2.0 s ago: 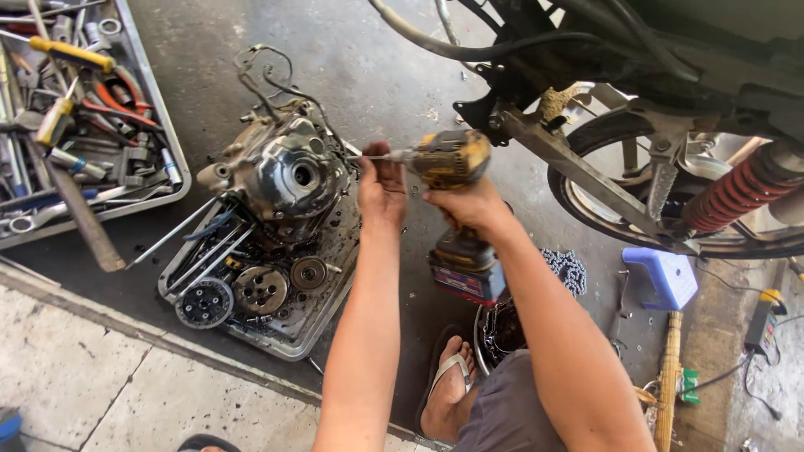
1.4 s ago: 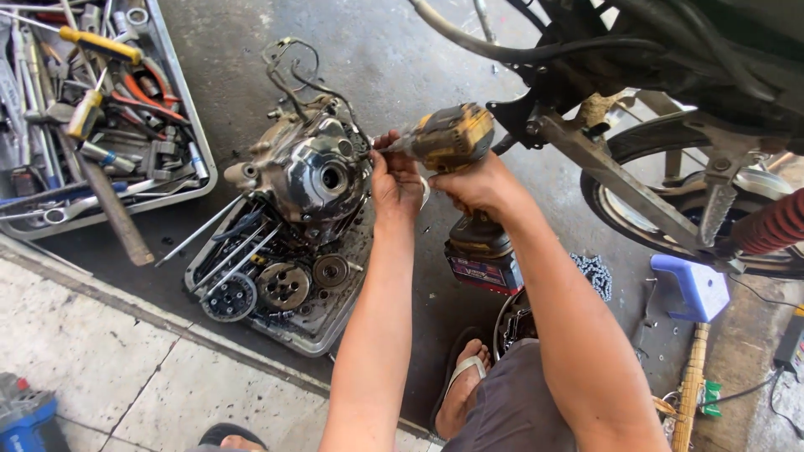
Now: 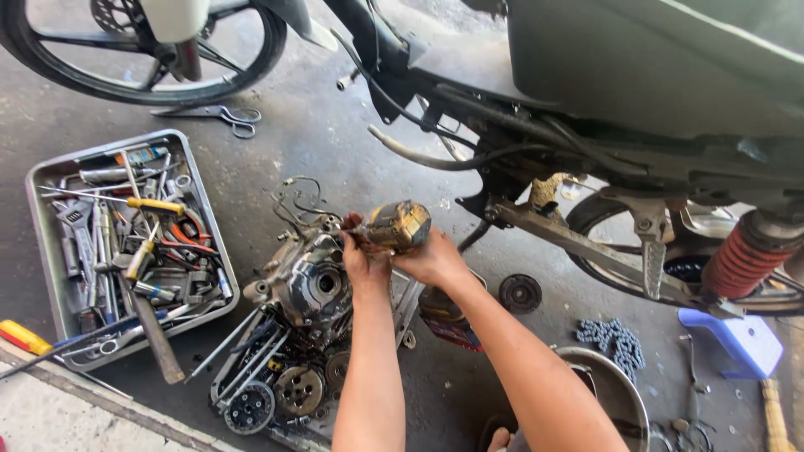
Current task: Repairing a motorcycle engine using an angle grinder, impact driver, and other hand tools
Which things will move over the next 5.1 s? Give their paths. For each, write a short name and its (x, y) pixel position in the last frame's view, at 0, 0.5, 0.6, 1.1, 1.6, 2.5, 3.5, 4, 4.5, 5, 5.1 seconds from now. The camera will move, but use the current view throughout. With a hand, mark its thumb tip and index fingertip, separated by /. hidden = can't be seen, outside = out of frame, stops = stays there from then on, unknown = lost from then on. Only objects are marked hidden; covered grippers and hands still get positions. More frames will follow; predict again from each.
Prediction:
yellow cordless impact driver: (402, 232) (386, 216) (388, 216) (387, 255) (333, 275) (318, 309) (288, 325) (354, 391) (462, 438) (483, 444) (492, 423)
left hand: (340, 231)/(342, 220) (340, 222)/(342, 212) (339, 224)/(341, 214) (348, 233)/(353, 220) (329, 242)/(330, 229) (317, 240)/(322, 229) (298, 266)/(306, 249) (317, 256)/(328, 247) (459, 336)/(456, 328) (376, 383)/(357, 368) (293, 391)/(275, 383)
right hand: (376, 263)/(399, 241) (375, 249)/(392, 231) (373, 249)/(391, 227) (389, 265)/(407, 250) (369, 274)/(386, 262) (368, 278)/(385, 272) (343, 304)/(369, 269) (393, 326)/(414, 331) (455, 410)/(459, 407) (443, 407)/(453, 402) (452, 404)/(476, 400)

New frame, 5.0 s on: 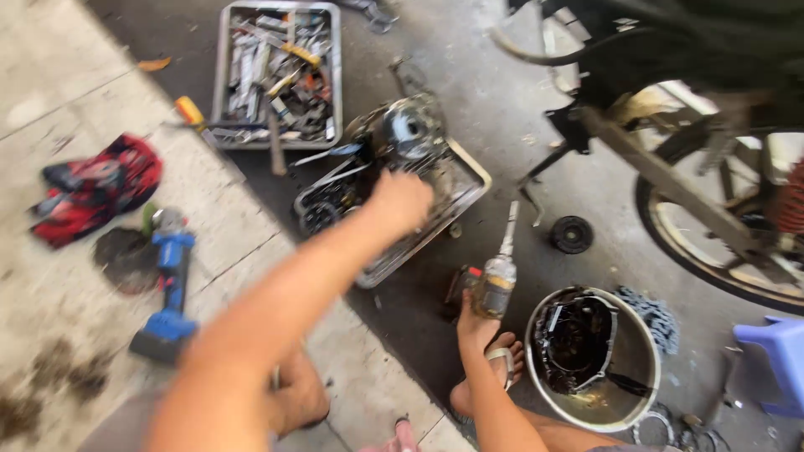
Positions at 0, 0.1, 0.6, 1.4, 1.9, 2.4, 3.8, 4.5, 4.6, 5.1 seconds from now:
yellow cordless impact driver: (492, 289) (507, 280) (472, 266) stops
blue cordless angle grinder: (171, 279) (171, 279) (173, 281) (304, 239) (356, 231) (362, 223) (337, 236) (344, 231) (344, 230) (354, 215)
left hand: (421, 215)/(410, 199) (362, 172)/(352, 163) (178, 289)/(154, 278) (298, 246)/(293, 243) (353, 231)/(338, 233) (360, 215)/(345, 237) (327, 249)/(320, 241) (339, 245)/(334, 235) (340, 245)/(334, 233) (344, 228)/(341, 219)
right hand: (466, 293)/(477, 298) (475, 298)/(499, 307) (374, 316)/(375, 310) (303, 225)/(305, 233) (356, 213)/(357, 224) (353, 212)/(356, 222) (400, 176)/(423, 167) (403, 174)/(420, 166) (401, 174)/(420, 166) (409, 176)/(421, 155)

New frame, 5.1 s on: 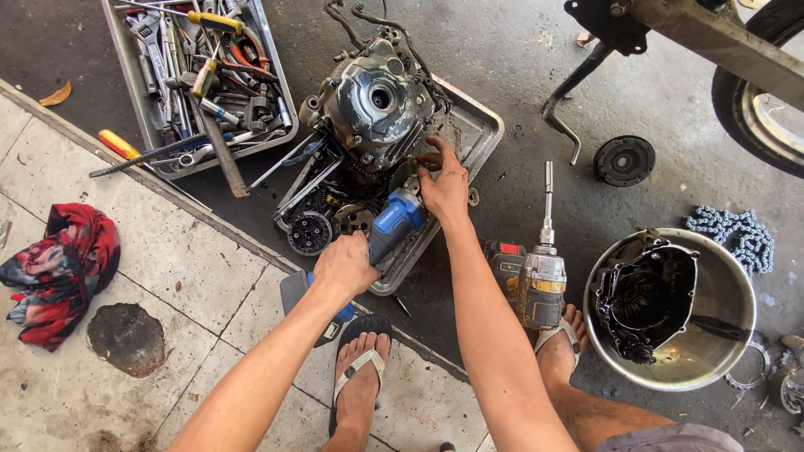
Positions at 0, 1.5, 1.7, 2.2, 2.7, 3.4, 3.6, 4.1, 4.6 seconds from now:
blue cordless angle grinder: (372, 249) (376, 243) (377, 244) (380, 246) (384, 247) (387, 246) (389, 243) (393, 239) (399, 238)
left hand: (366, 265)/(358, 251) (372, 236)/(365, 253) (373, 235)/(367, 252) (378, 234)/(369, 255) (381, 236)/(376, 260) (379, 234)/(374, 257) stops
right hand: (421, 171)/(429, 139) (373, 230)/(366, 238) (375, 229)/(368, 238) (378, 226)/(371, 236) (380, 226)/(373, 238) (380, 226)/(372, 239) (378, 225)/(371, 237) stops

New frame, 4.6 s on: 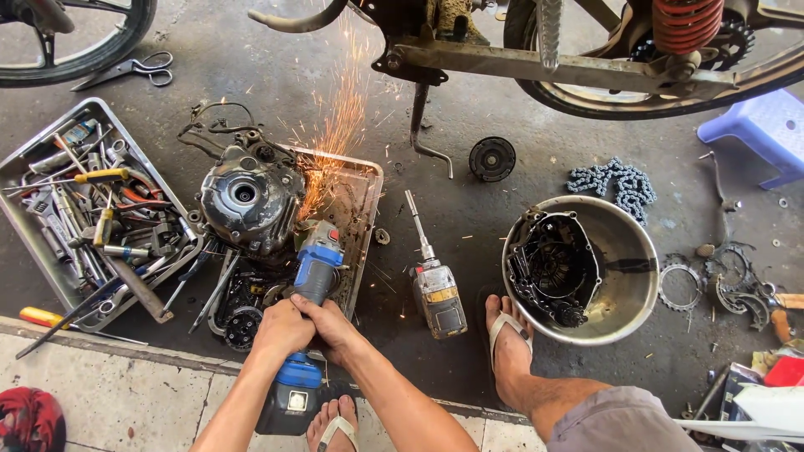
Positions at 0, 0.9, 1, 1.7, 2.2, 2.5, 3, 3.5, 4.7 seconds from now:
yellow cordless impact driver: (438, 299) (438, 299) (438, 299) (438, 299) (438, 299) (438, 299) (438, 299) (436, 302) (462, 280)
blue cordless angle grinder: (308, 304) (306, 304) (306, 304) (304, 307) (289, 356) (227, 425) outside (115, 433) (115, 433)
left hand: (298, 304)/(302, 322) (294, 303)/(300, 320) (296, 304)/(301, 320) (295, 304)/(299, 321) (285, 378)/(280, 374) outside/(219, 437) outside (217, 354)/(193, 349) (207, 330)/(200, 331)
right hand: (294, 295)/(294, 307) (290, 296)/(292, 309) (292, 296)/(293, 308) (292, 296)/(293, 308) (285, 362)/(285, 369) (345, 341)/(345, 340) (410, 326)/(413, 337) (419, 319)/(435, 317) (452, 269)/(461, 257)

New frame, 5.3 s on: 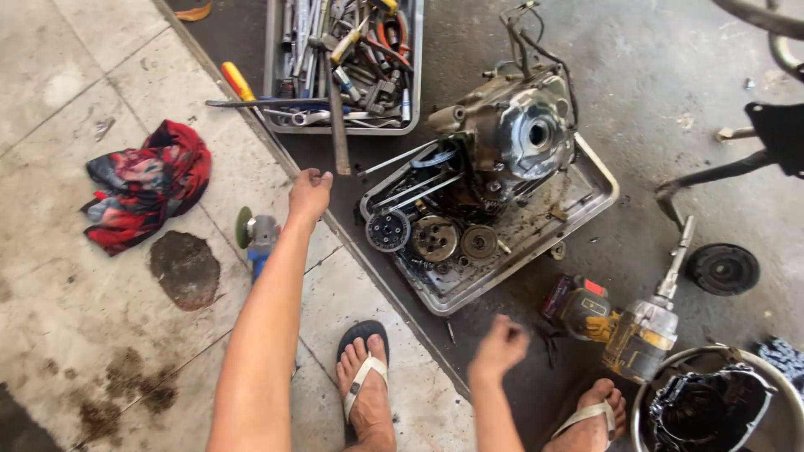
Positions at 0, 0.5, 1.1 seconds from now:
hammer: (337, 110) (314, 86) (313, 148)
left hand: (327, 176)/(316, 175) (311, 112)/(314, 127) (312, 229)/(301, 219)
right hand: (503, 319)/(503, 327) (397, 283)/(401, 272) (476, 202)/(481, 200)

